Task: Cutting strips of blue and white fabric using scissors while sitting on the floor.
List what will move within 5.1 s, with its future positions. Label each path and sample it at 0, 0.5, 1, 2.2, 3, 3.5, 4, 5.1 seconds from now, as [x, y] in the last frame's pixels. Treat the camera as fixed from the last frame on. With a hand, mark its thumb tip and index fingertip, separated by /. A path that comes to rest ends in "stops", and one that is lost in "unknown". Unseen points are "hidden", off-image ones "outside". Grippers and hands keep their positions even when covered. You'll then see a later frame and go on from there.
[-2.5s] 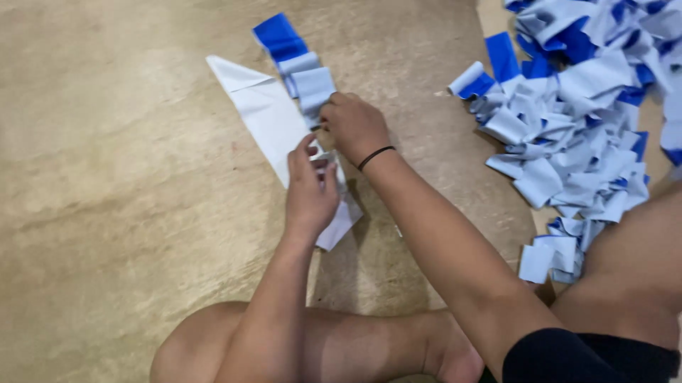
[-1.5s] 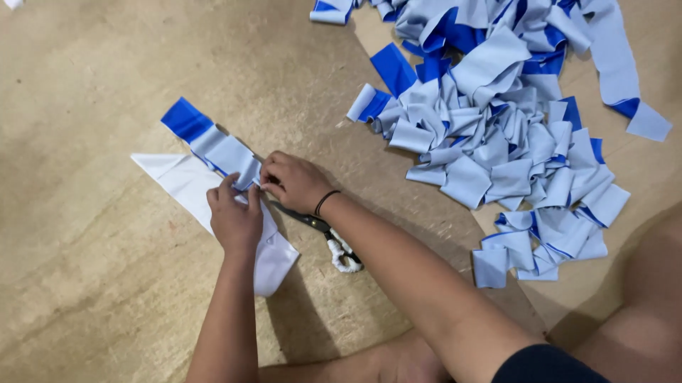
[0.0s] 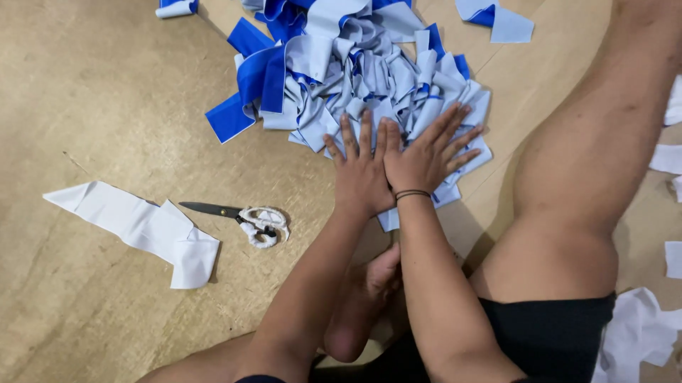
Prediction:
blue and pale blue fabric strip: [252, 90] [207, 57] outside stops
pile of blue fabric scraps: [368, 80] [314, 46] [305, 33] outside stops
white fabric scrap with pointed end: [139, 223] [139, 223] [139, 223] [230, 276] [181, 292] stops
blue striped fabric panel: hidden hidden hidden hidden hidden outside outside [37, 267]
left hand: [410, 178]/[388, 121] [339, 61]/[284, 13] [278, 41]/[230, 1] [229, 307]/[216, 283] outside [15, 233]/outside [23, 220]/outside [67, 268]/[60, 256]
right hand: [387, 121]/[460, 105] [298, 25]/outside outside [271, 324]/[235, 309] [17, 277]/outside [7, 221]/[17, 223] outside [116, 366]/[108, 331]

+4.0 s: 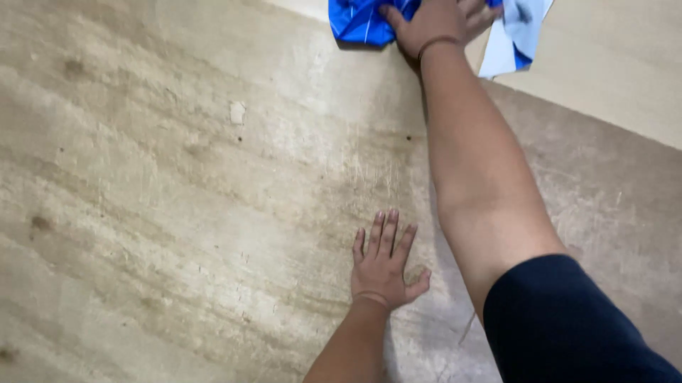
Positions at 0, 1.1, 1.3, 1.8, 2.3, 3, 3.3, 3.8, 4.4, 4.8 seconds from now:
blue striped fabric panel: [368, 19] [432, 359] outside outside hidden outside outside outside outside outside
left hand: [424, 273]/[411, 222] [409, 343]/[389, 298] outside outside outside outside outside outside outside outside
right hand: [381, 11]/outside outside outside outside unknown

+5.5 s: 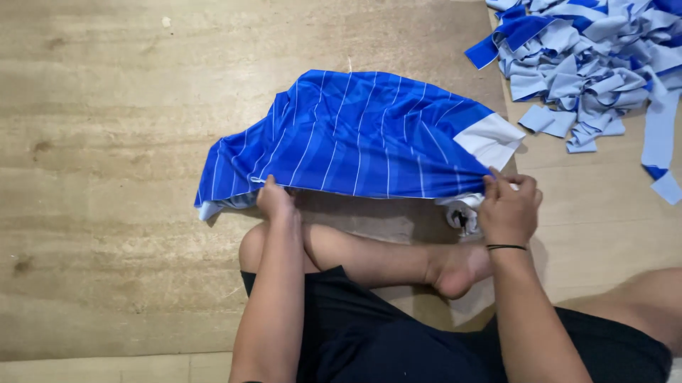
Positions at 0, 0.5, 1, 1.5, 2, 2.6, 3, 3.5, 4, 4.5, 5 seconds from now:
white fabric scrap with pointed end: [458, 202] [458, 202] [458, 202] outside [405, 15] [438, 70] [458, 81] [450, 74] [481, 155] outside outside
blue striped fabric panel: [357, 138] [372, 148] [353, 143] outside [269, 39] [279, 105] stops
left hand: [272, 172]/[284, 178] [273, 159]/[292, 146] [291, 144]/[301, 153] outside [116, 108]/[131, 92] [176, 195]/[165, 194] [297, 116]/[285, 104] [458, 115]/[442, 112] [493, 149]/[503, 127] [386, 159]/[366, 129] [402, 186]/[381, 130]
right hand: [489, 176]/[494, 179] [493, 185]/[467, 179] [398, 174]/[435, 150] outside [452, 63]/[467, 41] [426, 147]/[447, 132] [444, 153]/[466, 135] [460, 180]/[452, 176] [479, 161]/[474, 144] [508, 145]/[518, 127] [429, 187]/[444, 166]

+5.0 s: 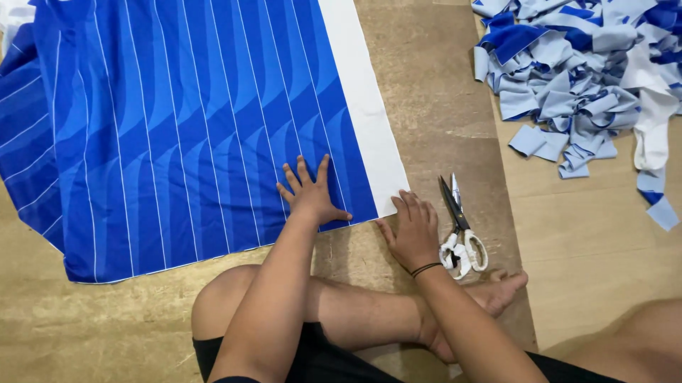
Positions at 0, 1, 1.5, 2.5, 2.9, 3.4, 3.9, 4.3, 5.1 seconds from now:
scissors with white wrapped handles: [460, 229] [453, 226] [456, 228] [409, 276] [386, 262] [387, 259] [381, 241] [377, 226] [372, 197]
left hand: [351, 221]/[324, 154] [355, 223]/[332, 158] [356, 223]/[332, 157] [360, 220]/[340, 161] [366, 218]/[337, 160] [369, 222]/[337, 158] [370, 226]/[340, 162] stops
right hand: [380, 222]/[396, 197] [441, 264]/[466, 240] [448, 250]/[464, 240] [403, 292]/[413, 300] [375, 274]/[387, 290] [374, 274]/[389, 290] [366, 258]/[382, 274] [360, 244]/[378, 261] [358, 214]/[378, 231]

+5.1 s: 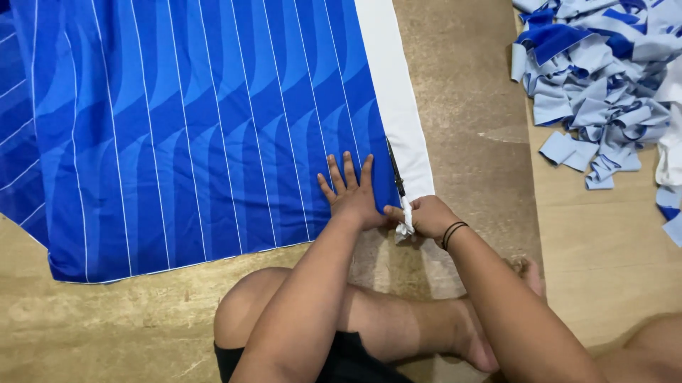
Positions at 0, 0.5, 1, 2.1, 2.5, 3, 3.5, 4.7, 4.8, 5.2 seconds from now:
scissors with white wrapped handles: [402, 194] [394, 164] [389, 151] [377, 95] [373, 69] [369, 54] [367, 31] outside outside outside
left hand: [391, 220]/[366, 154] [395, 226]/[366, 153] [398, 223]/[365, 150] [396, 218]/[366, 148] [393, 214]/[367, 144] [393, 209]/[366, 143] [403, 186]/[368, 149] [412, 184]/[366, 142] [412, 183]/[365, 142] [408, 179]/[365, 134]
right hand: [383, 209]/[401, 227] [377, 178]/[396, 199] [371, 169]/[396, 184] [357, 109]/[375, 119] [353, 83]/[371, 98] [347, 65]/[370, 84] [344, 43]/[368, 65] [339, 10]/[369, 35] [340, 2]/[373, 25] outside/[370, 18]

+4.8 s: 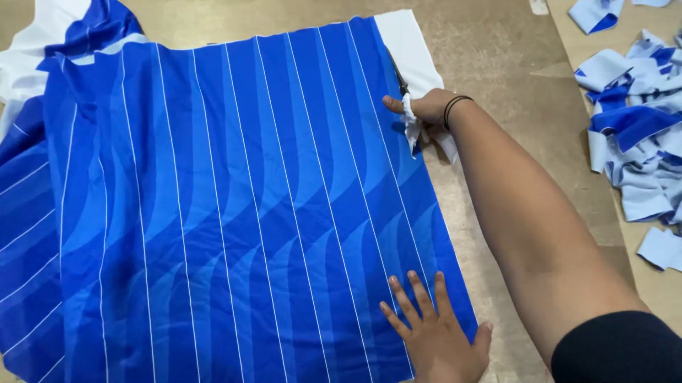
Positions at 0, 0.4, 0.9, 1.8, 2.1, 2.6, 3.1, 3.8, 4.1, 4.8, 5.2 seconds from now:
scissors with white wrapped handles: [406, 94] [411, 86] [405, 104] [410, 74] [410, 73] [406, 76] [482, 83] [550, 203] [596, 270] [590, 273] [565, 266]
long white fabric edge strip: [419, 66] [419, 66] [419, 66] [419, 66] [419, 66] [419, 66] [486, 147] [573, 278] outside outside outside
left hand: [488, 315]/[431, 274] [484, 312]/[430, 263] [315, 264]/[333, 231] [403, 260]/[379, 238] [424, 264]/[375, 230] [423, 256]/[372, 221] [438, 266]/[375, 213] [432, 298]/[404, 219] [448, 302]/[421, 223] [463, 312]/[431, 229] [455, 314]/[426, 223]
right hand: [384, 106]/[416, 121] [388, 97]/[412, 115] [385, 117]/[416, 130] [387, 82]/[408, 102] [389, 80]/[408, 94] [385, 66]/[398, 79] [456, 86]/[465, 101] [540, 209]/[546, 218] [564, 279]/[584, 296] [566, 300]/[594, 302] [545, 294]/[568, 281]

